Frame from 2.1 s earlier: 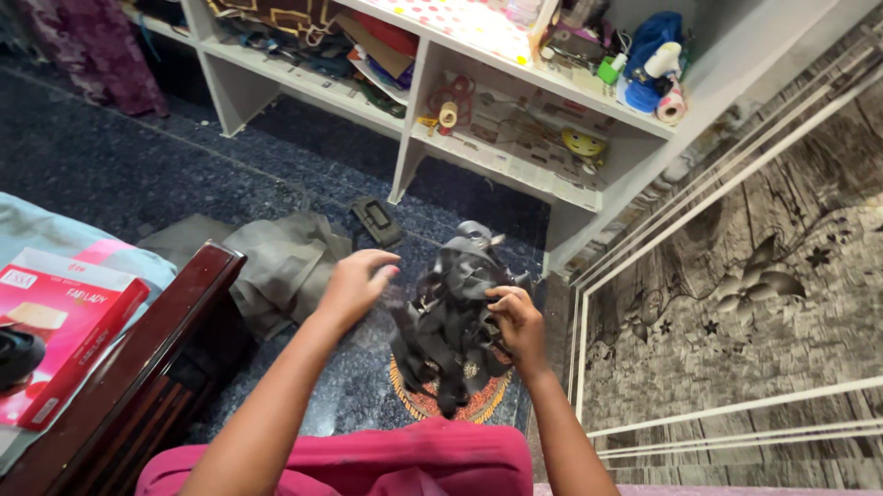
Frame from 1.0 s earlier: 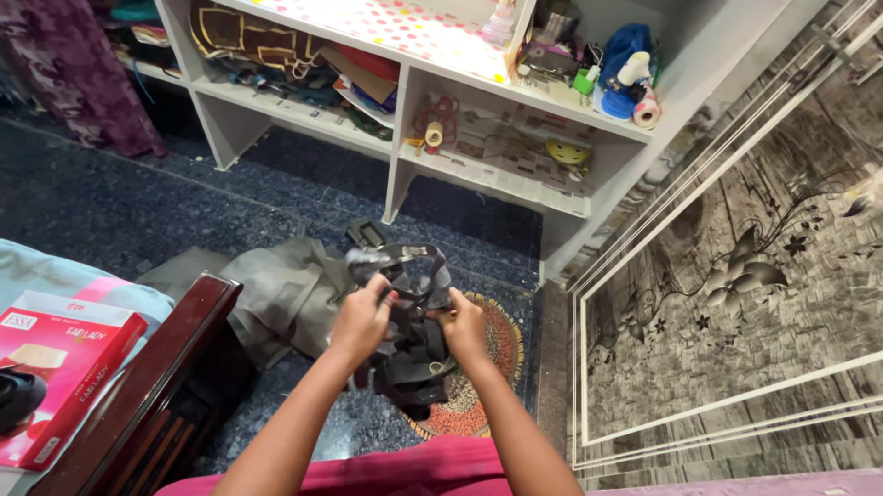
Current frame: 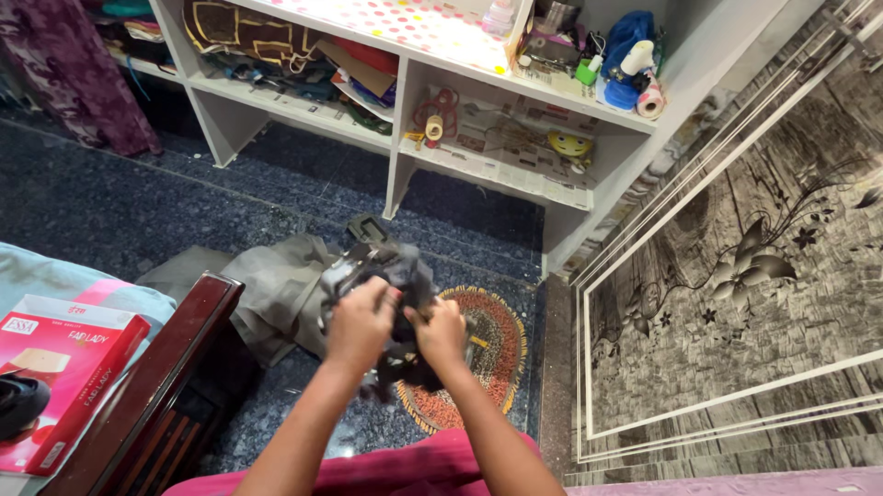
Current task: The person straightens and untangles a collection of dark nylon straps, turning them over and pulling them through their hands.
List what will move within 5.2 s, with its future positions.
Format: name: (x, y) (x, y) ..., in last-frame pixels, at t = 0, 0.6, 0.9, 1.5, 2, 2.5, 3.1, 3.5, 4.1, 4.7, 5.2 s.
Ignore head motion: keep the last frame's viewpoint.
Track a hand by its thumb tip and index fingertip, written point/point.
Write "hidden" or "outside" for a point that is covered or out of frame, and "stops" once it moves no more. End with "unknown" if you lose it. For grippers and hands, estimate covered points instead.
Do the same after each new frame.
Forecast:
tangled bundle of dark straps: (393, 306) (428, 324) (385, 366) (352, 359) (358, 322) (344, 350) (380, 339) (386, 338) (390, 331) (399, 329) (406, 342)
left hand: (393, 292)/(385, 295) (329, 279)/(322, 285) (364, 291)/(361, 299) (341, 273)/(325, 269) (326, 265)/(311, 269) (324, 266)/(338, 289) (389, 299)/(381, 304) (375, 331)/(383, 309) (365, 317)/(376, 315) (344, 325)/(358, 320) (341, 319)/(351, 321)
right hand: (407, 314)/(419, 316) (460, 345)/(468, 334) (419, 321)/(426, 315) (404, 340)/(410, 330) (415, 331)/(422, 320) (374, 347)/(378, 333) (396, 344)/(393, 328) (428, 299)/(409, 283) (391, 317)/(392, 297) (419, 308)/(421, 291) (503, 291)/(493, 297)

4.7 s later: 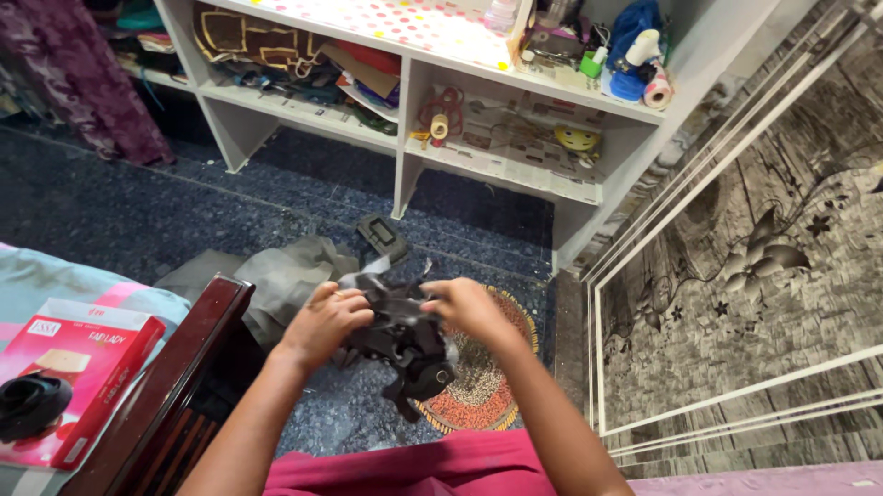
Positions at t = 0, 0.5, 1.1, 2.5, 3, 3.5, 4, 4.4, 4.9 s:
tangled bundle of dark straps: (404, 331) (411, 343) (392, 365) (399, 373) (388, 377) (391, 377) (386, 375) (378, 361) (371, 339)
left hand: (349, 327)/(362, 322) (346, 322)/(356, 323) (359, 340)/(368, 335) (389, 325)/(393, 312) (357, 309)/(356, 307) (370, 313)/(361, 317) (373, 307)/(370, 307) (338, 300)/(338, 299) (304, 290)/(307, 291)
right hand: (423, 309)/(425, 292) (507, 291)/(498, 296) (384, 327)/(379, 314) (433, 301)/(412, 303) (472, 301)/(458, 299) (439, 308)/(434, 290) (387, 320)/(392, 315) (372, 326)/(382, 327) (400, 351)/(407, 356)

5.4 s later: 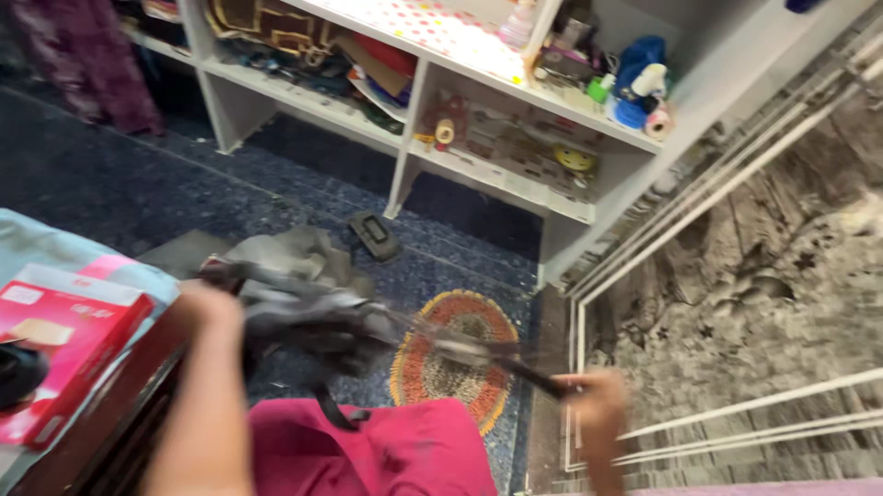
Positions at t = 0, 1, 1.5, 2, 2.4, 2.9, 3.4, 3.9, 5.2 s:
tangled bundle of dark straps: (310, 320) (391, 316) (403, 311) (485, 205) (515, 178) (526, 196) (506, 154) (468, 123) (426, 112)
left hand: (210, 281)/(211, 283) (338, 280)/(352, 277) (370, 317)/(396, 319) (457, 244)/(453, 243) (533, 159)/(526, 154) (535, 151)/(527, 161) (522, 115)/(518, 126) (423, 123)/(425, 130) (362, 77)/(377, 87)
right hand: (564, 390)/(564, 375) (430, 305)/(431, 307) (443, 292)/(446, 288) (514, 213)/(512, 213) (536, 171)/(529, 170) (557, 146)/(552, 147) (535, 119)/(531, 120) (538, 96)/(538, 99) (477, 199)/(490, 176)

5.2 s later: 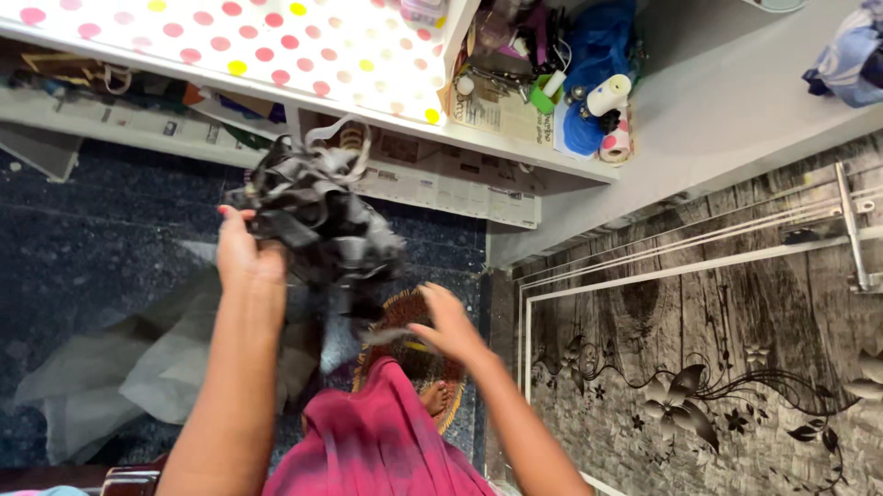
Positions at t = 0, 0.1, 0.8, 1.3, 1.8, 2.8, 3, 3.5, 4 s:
tangled bundle of dark straps: (324, 220) (336, 223) (187, 171) (251, 264) (323, 319) (384, 311) (390, 306) (397, 369) (370, 331)
left hand: (216, 207)/(242, 216) (237, 206)/(261, 215) (60, 136)/(99, 144) (147, 200)/(176, 212) (288, 290)/(273, 279) (403, 313)/(407, 305) (415, 334)/(418, 332) (441, 383)/(434, 365) (317, 226)/(311, 250)
right hand: (414, 329)/(425, 289) (372, 315)/(381, 292) (447, 320)/(439, 316) (553, 377)/(560, 388) (478, 301)/(465, 305) (655, 398)/(650, 401) (558, 403)/(578, 375) (449, 380)/(445, 390) (538, 455)/(532, 465)

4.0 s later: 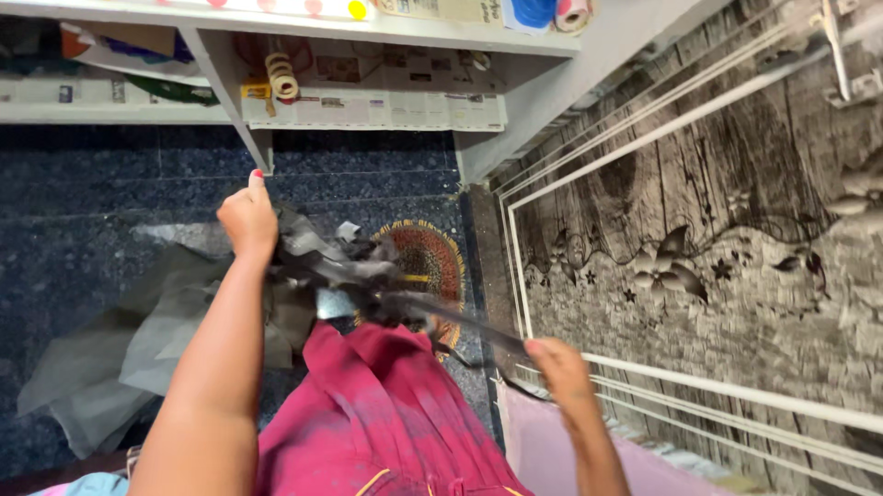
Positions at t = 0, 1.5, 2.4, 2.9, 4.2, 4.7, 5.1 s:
tangled bundle of dark straps: (342, 269) (488, 346) (391, 236) (453, 285) (448, 298) (468, 315) (478, 349)
left hand: (256, 175)/(260, 203) (442, 313)/(452, 293) (407, 230)/(423, 210) (479, 290)/(495, 262) (373, 280)/(376, 257) (418, 311)/(425, 277) (474, 325)/(502, 273)
right hand: (534, 347)/(530, 358) outside outside (486, 295)/(503, 276) (609, 424)/(609, 440) (607, 358)/(587, 353) (560, 317)/(545, 334)

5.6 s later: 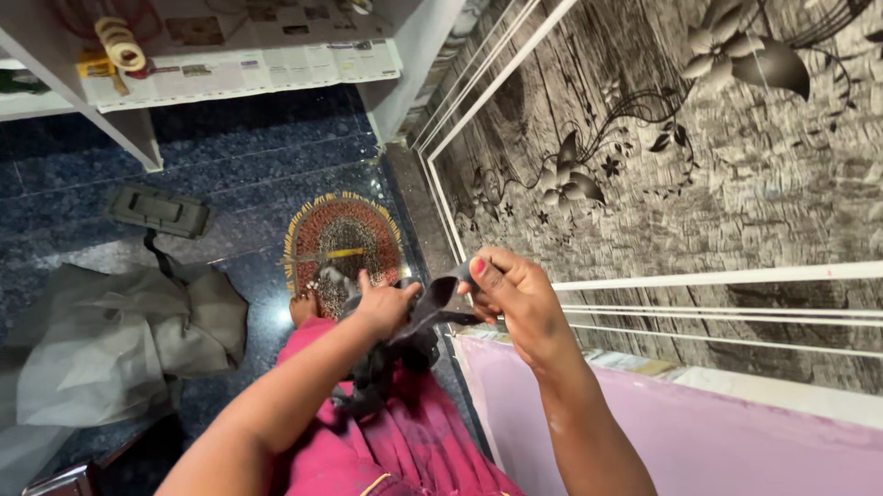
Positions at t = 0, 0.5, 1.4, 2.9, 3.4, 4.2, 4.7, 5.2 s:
tangled bundle of dark straps: (384, 347) (328, 313) (288, 273) (191, 205) (235, 227) (273, 269) (316, 248) (354, 289)
left hand: (401, 319)/(414, 288) (165, 268)/(171, 270) (236, 296)/(177, 251) (153, 196)/(196, 179) (240, 223)/(283, 216) (299, 240)/(354, 252) (325, 254)/(332, 295) (364, 251)/(345, 239)
right hand: (479, 263)/(469, 289) (655, 364)/(647, 365) (394, 305)/(386, 304) (538, 475)/(543, 490) (309, 285)/(317, 259) (326, 300)/(335, 307) (369, 269)/(365, 283) (395, 250)/(392, 273)

